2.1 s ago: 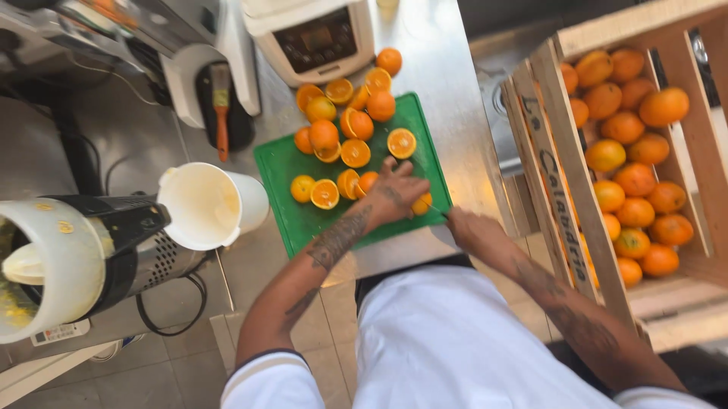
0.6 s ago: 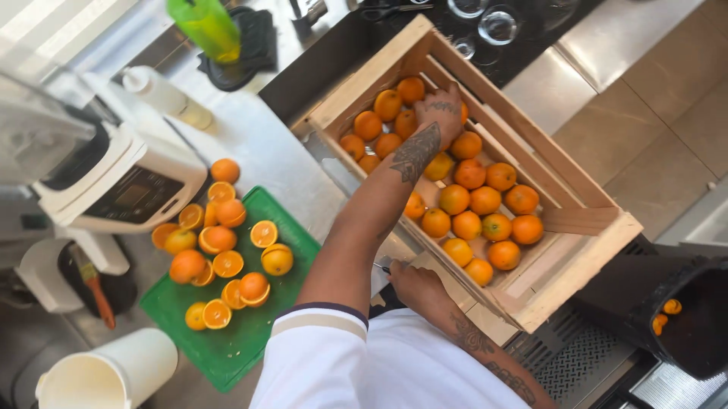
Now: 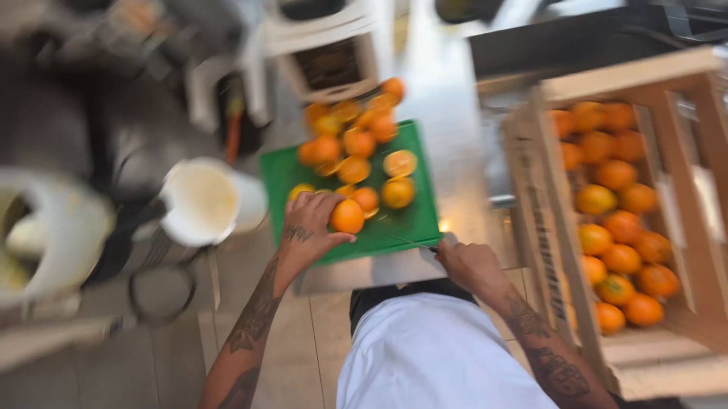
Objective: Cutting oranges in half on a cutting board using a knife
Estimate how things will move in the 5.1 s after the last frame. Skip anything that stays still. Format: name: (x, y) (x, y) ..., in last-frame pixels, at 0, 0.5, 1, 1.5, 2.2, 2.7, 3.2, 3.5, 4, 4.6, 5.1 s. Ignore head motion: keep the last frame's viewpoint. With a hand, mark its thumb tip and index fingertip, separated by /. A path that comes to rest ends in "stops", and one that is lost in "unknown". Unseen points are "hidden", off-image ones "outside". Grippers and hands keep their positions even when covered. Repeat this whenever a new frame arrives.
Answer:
kitchen knife: (430, 248) (347, 247) (357, 244) (410, 245) (499, 261) (491, 249) (459, 249) (458, 251) (447, 246) (460, 244) (484, 250)
orange: (347, 216) (331, 240) (337, 239) (327, 228) (321, 232) stops
orange: (569, 156) hidden hidden hidden (569, 151) (511, 153) (424, 229) (428, 233) (429, 237) (394, 200) (390, 200)
left hand: (354, 237)/(347, 197) (317, 261)/(320, 229) (318, 257)/(320, 227) (311, 222)/(326, 196) (578, 175)/(591, 155) (531, 175)/(530, 123) (419, 251)/(423, 213) (418, 253)/(428, 218) (413, 250)/(428, 220) (387, 207)/(397, 197) (595, 144)/(592, 139)
right hand: (437, 256)/(448, 255) (364, 253)/(365, 254) (363, 251)/(361, 249) (431, 262)/(438, 263) (509, 283)/(512, 287) (499, 273)/(506, 281) (476, 265)/(488, 275) (472, 264)/(478, 269) (446, 256)/(451, 251) (469, 263)/(483, 271) (497, 276)/(504, 278)

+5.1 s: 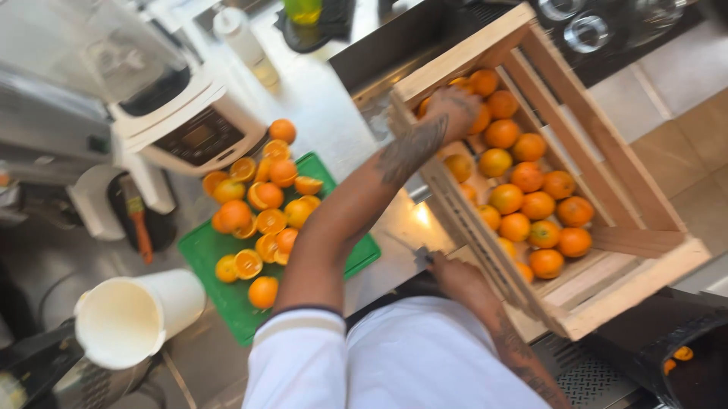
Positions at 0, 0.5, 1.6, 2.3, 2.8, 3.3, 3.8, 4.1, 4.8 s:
kitchen knife: (412, 250) (436, 245) (375, 263) (385, 271) (390, 243) (447, 258) (434, 249) (393, 253) (366, 241)
orange: (427, 107) (440, 109) (364, 252) (361, 254) (222, 163) (242, 159) stops
yellowish orange: (495, 162) (495, 162) (495, 162) (495, 162) (495, 162) (493, 166) (393, 171) (350, 245) (359, 241)
left hand: (470, 115)/(466, 112) (509, 135)/(511, 109) (353, 274)/(356, 244) (354, 252)/(348, 245) (252, 189)/(235, 158) (490, 170)/(485, 159) (405, 191)/(388, 157) (344, 266)/(343, 233) (351, 260)/(357, 234)
right hand: (430, 270)/(439, 269) (455, 267)/(460, 270) (388, 271)/(398, 273) (390, 276)/(394, 270) (407, 260)/(420, 263) (451, 271)/(461, 274) (447, 266)/(453, 266) (410, 265)/(423, 264) (378, 261)/(386, 258)

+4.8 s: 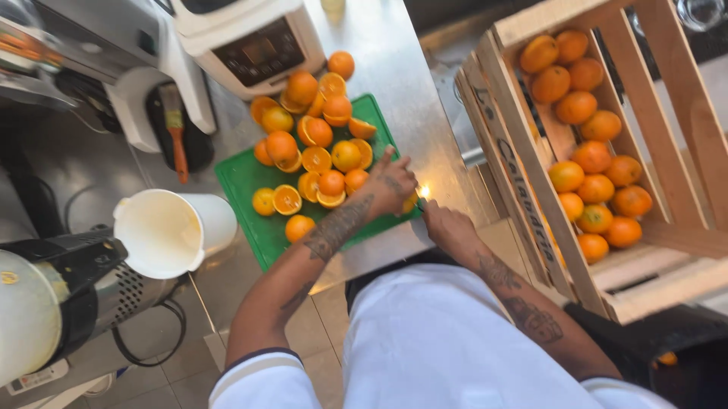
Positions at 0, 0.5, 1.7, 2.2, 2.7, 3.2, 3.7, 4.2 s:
kitchen knife: (422, 202) (450, 232) (516, 234) (457, 220) (425, 216) (425, 213) (441, 228) (457, 210)
yellowish orange: (408, 202) (400, 194) (319, 166) stops
orange: (549, 84) (549, 84) (605, 91) (411, 203) (410, 210) (410, 210) (402, 196) (308, 106)
left hand: (402, 219)/(413, 193) (394, 207)/(395, 184) (599, 114)/(603, 73) (408, 224)/(426, 178) (401, 231)/(429, 194) (399, 233)/(425, 195) (398, 211)/(408, 185) (350, 107)/(324, 92)
right hand: (432, 224)/(439, 223) (467, 247)/(473, 246) (520, 247)/(520, 252) (477, 243)/(488, 246) (434, 236)/(445, 233) (429, 231)/(436, 225) (459, 248)/(467, 247) (471, 231)/(478, 234)

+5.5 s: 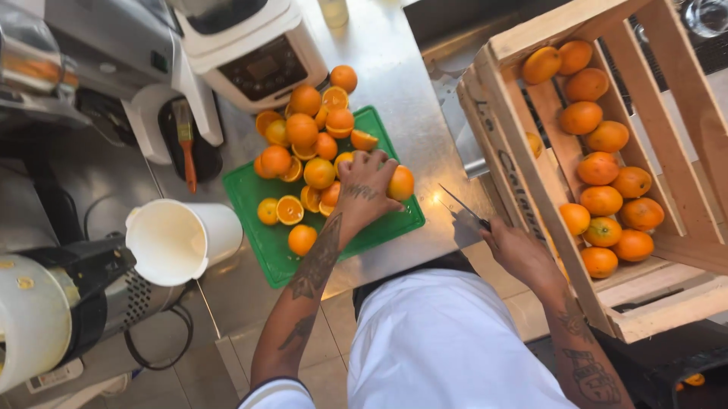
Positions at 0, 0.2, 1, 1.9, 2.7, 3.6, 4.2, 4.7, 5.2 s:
kitchen knife: (469, 210) (440, 222) (421, 214) (448, 212) (480, 219) (426, 217) (416, 208) (441, 218) (454, 215)
orange: (399, 182) (403, 204) (405, 205) (266, 112) stops
yellowish orange: (532, 144) (532, 144) (532, 144) (532, 144) (602, 115) (402, 203) (405, 207) (280, 138) (228, 158)
left hand: (404, 215)/(399, 169) (393, 228)/(400, 189) (393, 227)/(398, 193) (404, 107)/(406, 82) (614, 140)/(616, 94) (395, 224)/(411, 189) (391, 223)/(415, 192) (288, 154)/(279, 128) (553, 91)/(551, 87)
right hand: (483, 235)/(495, 242) (455, 236)/(466, 237) (434, 226)/(435, 223) (467, 236)/(473, 235) (495, 239)/(500, 237) (435, 230)/(445, 229) (417, 227)/(422, 224) (455, 238)/(464, 240) (467, 234)/(472, 232)

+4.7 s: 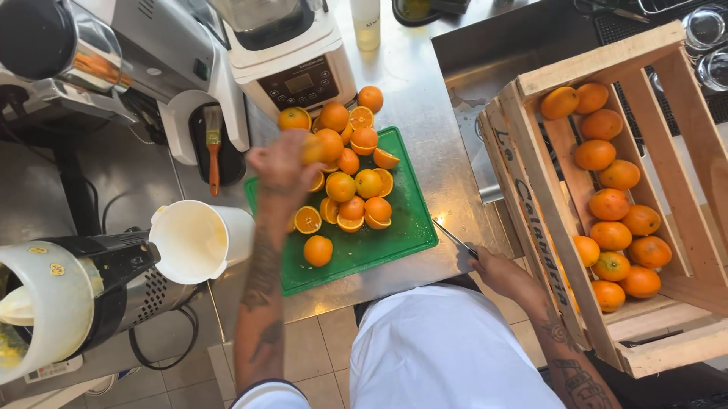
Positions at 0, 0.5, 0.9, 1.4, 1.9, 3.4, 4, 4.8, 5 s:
kitchen knife: (457, 240) (470, 239) (502, 251) (486, 241) (449, 232) (463, 241) (496, 242) (498, 253) (497, 262)
yellowish orange: (307, 149) (253, 164) stops
orange: (559, 102) (559, 102) (562, 105) (454, 183) (417, 215) (269, 139) stops
left hand: (321, 165)/(317, 140) (578, 130)/(576, 126) (568, 124)/(581, 119) (458, 210)/(476, 163) (406, 229)/(429, 210) (442, 137)/(442, 119) outside (620, 191)/(637, 180) (618, 174)/(630, 162)
right hand: (470, 261)/(478, 264) (482, 258)/(487, 257) (508, 263)/(510, 265) (501, 264)/(503, 265) (458, 246)/(467, 248) (475, 260)/(483, 267) (509, 269)/(512, 269) (503, 267)/(505, 267) (506, 279)/(508, 279)

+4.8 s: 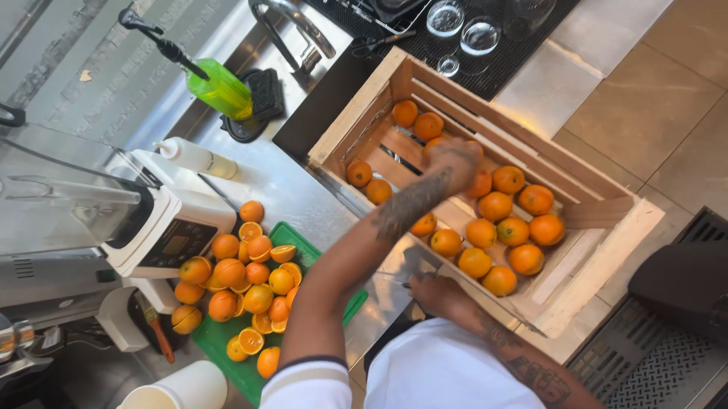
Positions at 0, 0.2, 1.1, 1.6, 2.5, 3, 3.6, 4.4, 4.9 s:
kitchen knife: (402, 282) (402, 291) (346, 309) (338, 310) (357, 297) (375, 295) (403, 293) (348, 309) (347, 303)
orange: (437, 149) (425, 156) (338, 293) (343, 296) (203, 294) stops
orange: (480, 233) (480, 233) (480, 233) (480, 233) (480, 233) (480, 233) (473, 209) (330, 301) (331, 300)
left hand: (444, 182)/(456, 162) (440, 167)/(450, 148) (331, 319)/(321, 289) (331, 319)/(326, 289) (211, 308)/(176, 297) (440, 216)/(439, 196) (463, 238)/(461, 197) (333, 324)/(325, 286) (331, 321)/(326, 290)
right hand: (410, 292)/(417, 288) (416, 303)/(420, 299) (358, 315)/(372, 310) (342, 316)/(353, 310) (369, 310)/(383, 303) (386, 307)/(395, 301) (407, 300)/(418, 296) (359, 317)/(373, 311) (358, 315)/(369, 308)

